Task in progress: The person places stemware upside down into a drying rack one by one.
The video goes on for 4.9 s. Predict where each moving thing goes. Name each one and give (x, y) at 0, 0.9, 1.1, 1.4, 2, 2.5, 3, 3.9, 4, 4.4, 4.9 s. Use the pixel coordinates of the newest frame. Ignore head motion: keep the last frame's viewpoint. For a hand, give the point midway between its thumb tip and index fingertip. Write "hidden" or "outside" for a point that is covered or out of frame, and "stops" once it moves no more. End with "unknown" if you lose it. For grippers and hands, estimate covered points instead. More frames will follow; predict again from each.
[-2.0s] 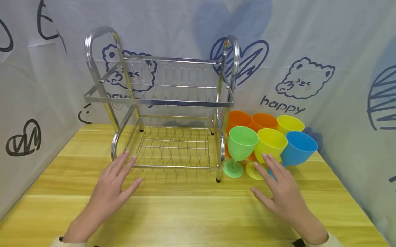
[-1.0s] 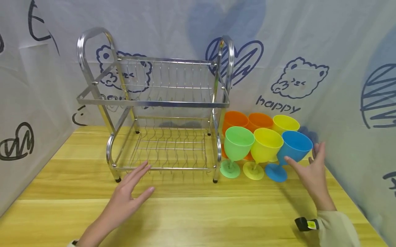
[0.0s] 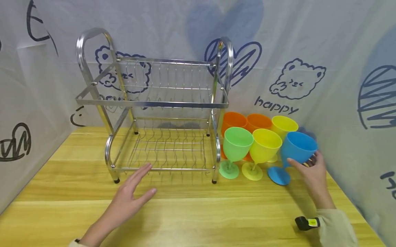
blue plastic goblet: (295, 154) (296, 154) (287, 155) (264, 162) (225, 174) (204, 187) (200, 190) (198, 167) (198, 165) (199, 165) (204, 169)
left hand: (156, 174) (156, 172) (157, 173) (162, 173) (179, 173) (190, 178) (191, 183) (175, 163) (175, 162) (175, 160) (180, 163)
right hand: (295, 150) (292, 152) (284, 154) (264, 159) (226, 170) (203, 183) (198, 186) (215, 178) (215, 181) (215, 166) (206, 163)

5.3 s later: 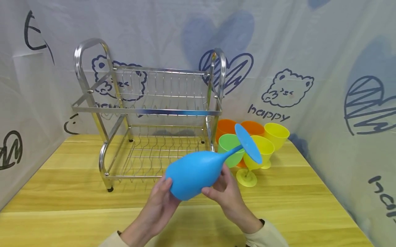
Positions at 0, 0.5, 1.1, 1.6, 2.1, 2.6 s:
blue plastic goblet: (201, 172) (217, 164) (228, 151) (237, 129) (222, 90) (177, 54)
left hand: (178, 166) (136, 150) (82, 112) (85, 93) (91, 94) (91, 94)
right hand: (202, 166) (216, 161) (228, 149) (236, 128) (223, 98) (183, 62)

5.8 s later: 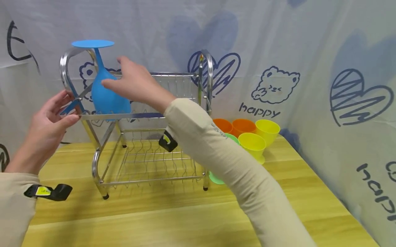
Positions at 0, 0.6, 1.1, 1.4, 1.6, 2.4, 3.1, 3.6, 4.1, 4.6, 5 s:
yellow plastic goblet: (252, 147) (252, 147) (252, 147) (252, 147) (252, 147) (252, 147) (249, 152) (254, 155) (245, 159) (219, 174) (199, 186)
left hand: (79, 104) (75, 118) (77, 131) (88, 138) (93, 141) (137, 162) (152, 170) (157, 171) (162, 171) (168, 173) (176, 178)
right hand: (114, 72) (142, 102) (213, 122) (243, 132) (251, 134) (254, 143) (247, 149) (253, 152) (243, 156) (218, 170) (200, 182)

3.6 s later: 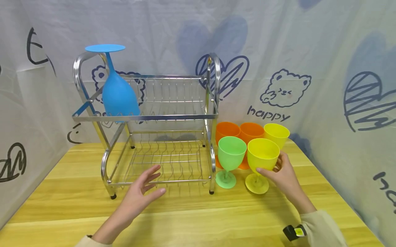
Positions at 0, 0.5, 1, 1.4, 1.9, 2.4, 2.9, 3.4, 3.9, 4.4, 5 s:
yellow plastic goblet: (262, 160) (253, 165) (226, 179) (205, 190) (195, 196) (197, 197) (198, 184) (193, 173) (200, 175) (199, 173) (237, 150)
left hand: (164, 173) (169, 173) (174, 175) (183, 181) (192, 185) (192, 185) (182, 175) (170, 169) (177, 168) (172, 167) (96, 137)
right hand: (261, 156) (251, 160) (224, 174) (206, 185) (196, 192) (197, 191) (205, 183) (212, 175) (202, 169) (200, 168) (232, 146)

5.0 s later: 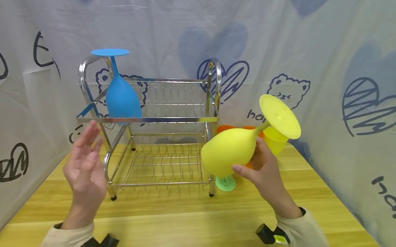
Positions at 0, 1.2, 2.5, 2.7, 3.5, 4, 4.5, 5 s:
yellow plastic goblet: (237, 147) (222, 100) (163, 73) (157, 75) (155, 90) stops
left hand: (100, 137) (94, 102) (94, 103) (93, 103) (94, 103) (94, 103) (94, 106) (93, 126)
right hand: (233, 148) (220, 107) (165, 80) (160, 82) (156, 95) (154, 100) (160, 90) (159, 89)

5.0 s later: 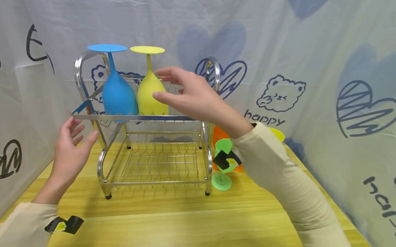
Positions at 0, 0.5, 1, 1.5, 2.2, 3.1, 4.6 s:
green plastic goblet: (224, 157) (224, 157) (224, 157) (224, 157) (228, 159) (225, 163) (191, 187)
left hand: (88, 123) (118, 147) (131, 155) (159, 164) (163, 167) (168, 170) (185, 178)
right hand: (157, 87) (209, 101) (234, 133) (232, 149) (227, 156) (224, 158) (189, 185)

